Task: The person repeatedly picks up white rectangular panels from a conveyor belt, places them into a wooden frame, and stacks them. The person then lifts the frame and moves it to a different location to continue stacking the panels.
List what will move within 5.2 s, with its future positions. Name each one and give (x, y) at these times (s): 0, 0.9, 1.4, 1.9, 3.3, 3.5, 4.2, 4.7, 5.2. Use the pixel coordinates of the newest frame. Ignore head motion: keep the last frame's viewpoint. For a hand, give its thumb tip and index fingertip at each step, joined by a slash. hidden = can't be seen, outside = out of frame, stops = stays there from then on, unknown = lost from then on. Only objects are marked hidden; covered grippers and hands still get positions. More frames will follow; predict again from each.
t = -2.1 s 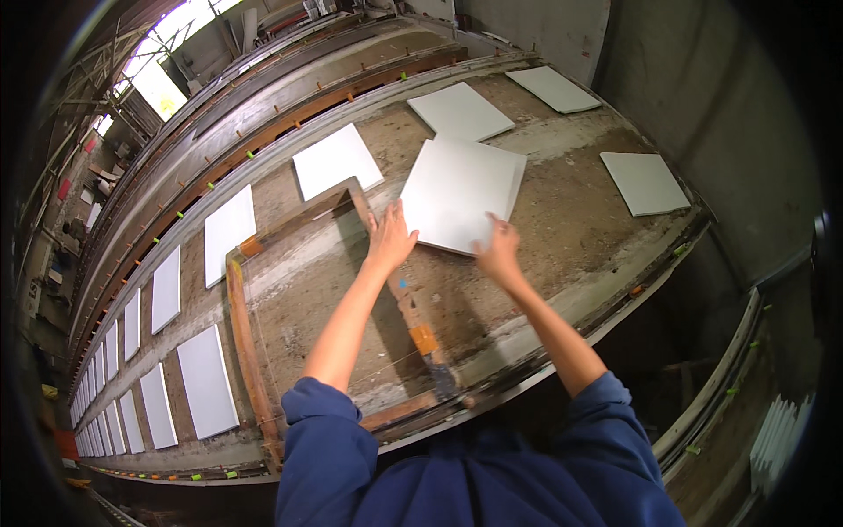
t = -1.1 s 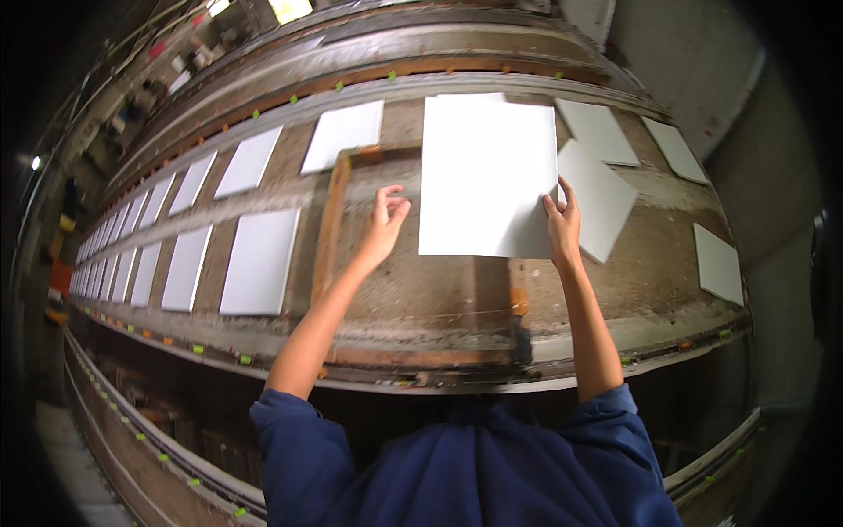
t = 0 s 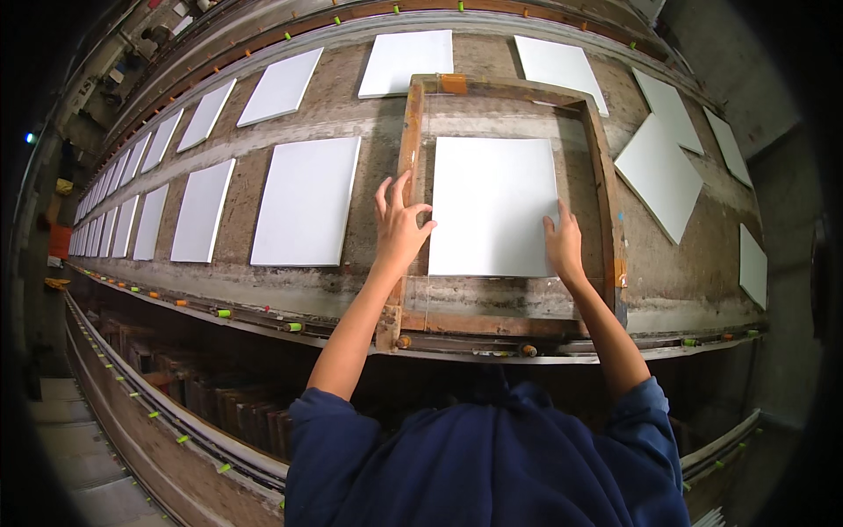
white rectangular panel: (493, 206) (492, 208) (492, 206) (486, 248) stops
white rectangular panel: (659, 178) (659, 178) (659, 178) (659, 178) (659, 178) (659, 178) (637, 173) (638, 163) (527, 163)
left hand: (432, 227)/(427, 215) (429, 225)/(427, 214) (474, 246)/(431, 207) (486, 151)/(464, 123) (504, 270)/(496, 212) (501, 276)/(497, 215) (628, 186)/(611, 143) (622, 158)/(605, 152) (475, 195)/(455, 186)
right hand: (546, 220)/(560, 200) (540, 224)/(554, 204) (542, 231)/(546, 199) (491, 154)/(494, 131) (502, 236)/(509, 202) (498, 243)/(509, 206) (663, 219)/(675, 215) (686, 203)/(685, 198) (574, 184)/(580, 164)

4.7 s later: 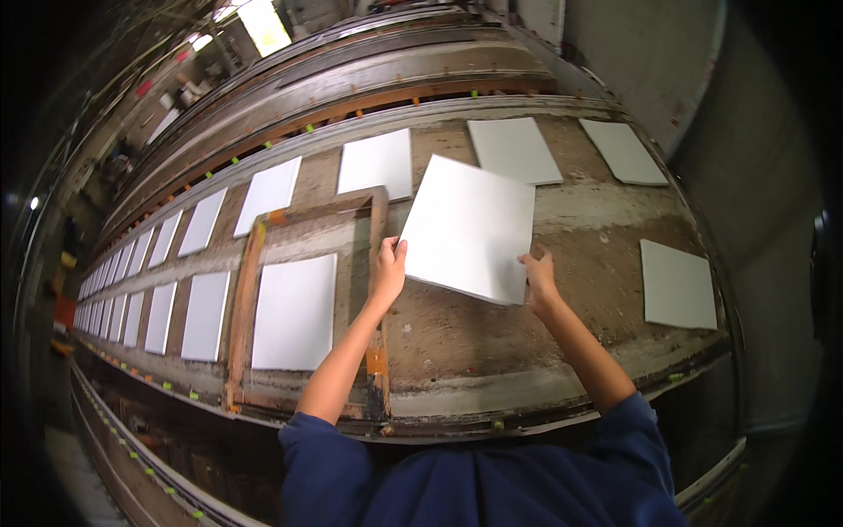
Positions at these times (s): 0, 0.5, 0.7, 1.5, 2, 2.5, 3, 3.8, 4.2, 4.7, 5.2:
white rectangular panel: (469, 229) (326, 272) (325, 284) (317, 284) (317, 284) (317, 284) (317, 284) (324, 283) (322, 285) (313, 284) (298, 271)
wooden frame with orange tape: (311, 306) (311, 306) (311, 306) (299, 273) (474, 271) (476, 294) (479, 303) (471, 299) stops
left hand: (404, 242)/(398, 238) (285, 306)/(275, 302) (297, 324)/(282, 310) (231, 284)/(213, 267) (385, 268)/(363, 251) (381, 291)/(360, 273) (387, 303)/(368, 281) (303, 305)/(276, 292) (288, 291)/(285, 295) (262, 258)/(289, 259) (238, 290)/(260, 278)
right hand: (519, 255)/(536, 246) (364, 280)/(381, 257) (369, 295)/(386, 268) (405, 254)/(400, 212) (572, 257)/(579, 218) (562, 279)/(559, 247) (573, 284)/(565, 256) (379, 302)/(370, 268) (357, 294)/(352, 266) (355, 283)/(370, 248) (353, 245)/(379, 215)

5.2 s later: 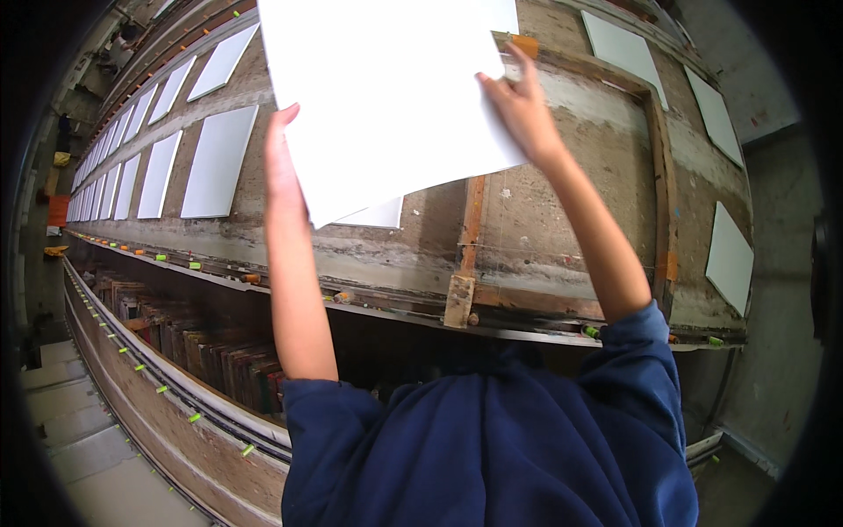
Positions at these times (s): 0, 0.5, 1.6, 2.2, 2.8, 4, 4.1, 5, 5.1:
white rectangular panel: (389, 92) (591, 169) (563, 180) (563, 182) (573, 183) stops
left hand: (296, 103)/(326, 96) (498, 157)/(494, 149) (498, 169)/(495, 165) (510, 181)/(498, 178) (559, 135)/(531, 94) (538, 150)/(498, 110) (537, 147)/(501, 105) (488, 191)/(470, 135) (473, 186)/(447, 135)
right hand: (477, 77)/(502, 57) (643, 189)/(652, 176) (606, 196)/(626, 180) (606, 204)/(626, 187) (583, 153)/(598, 128) (586, 136)/(600, 115) (587, 132)/(601, 111) (642, 218)/(663, 183) (648, 223)/(668, 188)

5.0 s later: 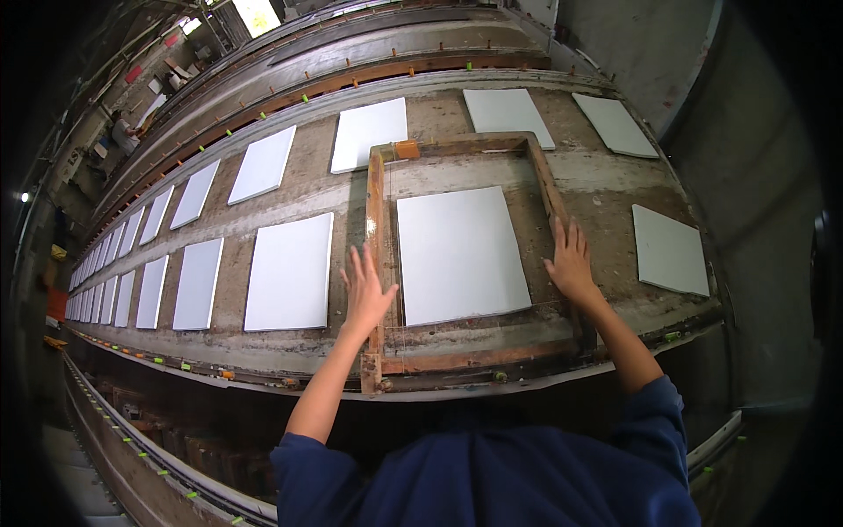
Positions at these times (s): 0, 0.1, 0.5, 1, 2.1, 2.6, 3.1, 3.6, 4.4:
white rectangular panel: (669, 250) (669, 250) (669, 250) (669, 250) (687, 122) (566, 201) (569, 208) stops
wooden frame with orange tape: (470, 254) (471, 256) (477, 240) (540, 221) (553, 232) (558, 233) (561, 232) (599, 233) (601, 239)
left hand: (396, 285)/(368, 244) (385, 285)/(355, 249) (380, 252)/(357, 199) (452, 233)/(443, 174) (475, 262)/(466, 216) (479, 261)/(464, 218) (490, 257)/(472, 215) (529, 258)/(527, 219) (533, 265)/(532, 238)
right hand: (548, 260)/(554, 220) (558, 262)/(565, 221) (569, 247)/(570, 203) (623, 235)/(625, 205) (725, 131)/(732, 127) (610, 195)/(617, 178) (624, 235)/(634, 199) (653, 237)/(662, 203) (611, 217)/(623, 190)

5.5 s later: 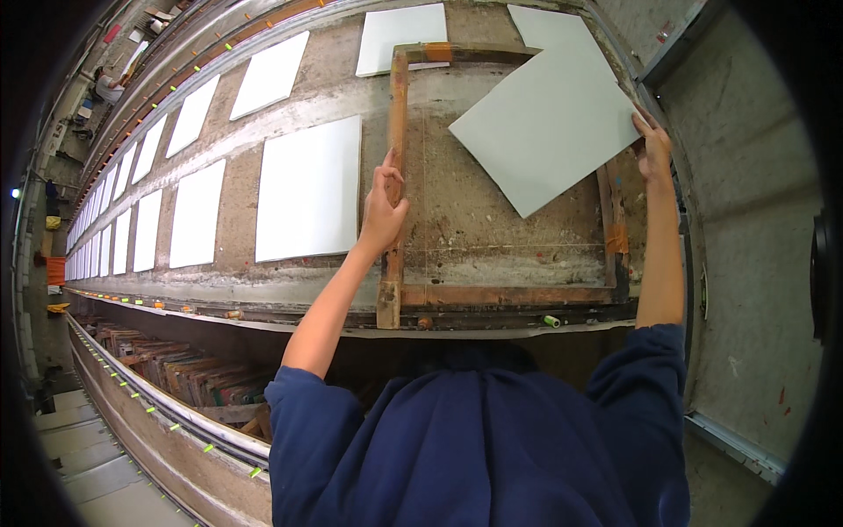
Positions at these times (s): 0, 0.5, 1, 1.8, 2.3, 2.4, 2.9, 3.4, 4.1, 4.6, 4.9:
white rectangular panel: (547, 128) (514, 155) (513, 150) (513, 147) (491, 171) (491, 174) (486, 180) stops
left hand: (403, 200)/(397, 182) (409, 197)/(378, 159) (395, 182)/(392, 141) (447, 157)/(448, 128) (411, 176)/(415, 163) (414, 182)/(416, 170) (422, 190)/(420, 185) (421, 189)/(420, 181) (420, 191)/(420, 182) (458, 219)/(424, 187) (482, 206)/(435, 152)
right hand: (632, 112)/(631, 104) (584, 134)/(599, 111) (597, 185)/(614, 150) (564, 151)/(580, 132) (544, 167)/(548, 143) (542, 169)/(547, 145) (536, 173)/(543, 148) (533, 174)/(539, 146) (530, 180)/(539, 153) (515, 182)/(540, 154) (504, 176)/(524, 142)

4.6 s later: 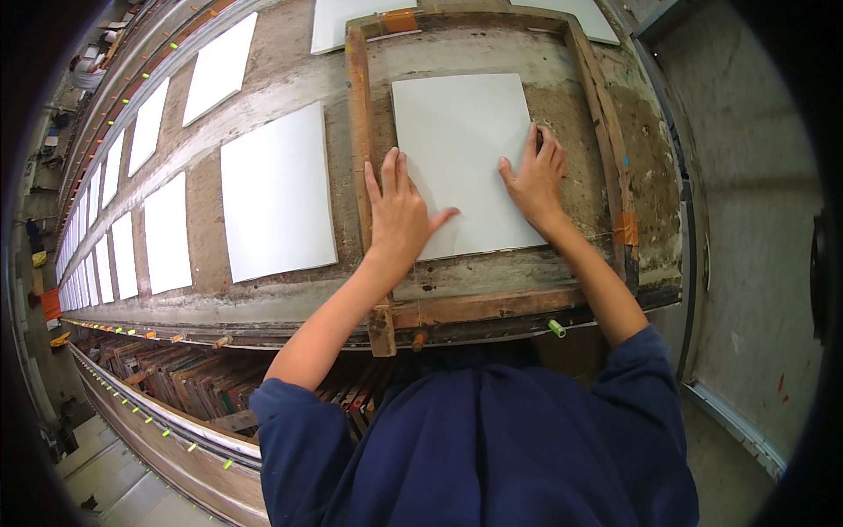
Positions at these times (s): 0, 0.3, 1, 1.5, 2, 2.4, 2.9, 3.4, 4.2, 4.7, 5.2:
wooden frame with orange tape: (490, 166) (490, 166) (490, 166) (490, 166) (490, 166) (490, 166) (490, 166) (490, 166) (490, 166) (501, 139) (673, 239)
left hand: (446, 210)/(404, 177) (473, 193)/(412, 135) (451, 64)/(408, 47) (459, 147)/(423, 115) (472, 205)/(449, 161) (474, 209)/(453, 165) (462, 129)/(425, 88) (466, 127)/(435, 83) (405, 186)/(361, 143) (393, 153)/(367, 133) (521, 143)/(520, 106)
right hand: (508, 161)/(535, 128) (495, 155)/(517, 115) (475, 59)/(501, 38) (493, 145)/(523, 116) (480, 190)/(500, 141) (483, 188)/(506, 144) (482, 120)/(505, 79) (481, 101)/(496, 67) (590, 169)/(613, 131) (622, 167)/(656, 137) (711, 364)/(736, 341)

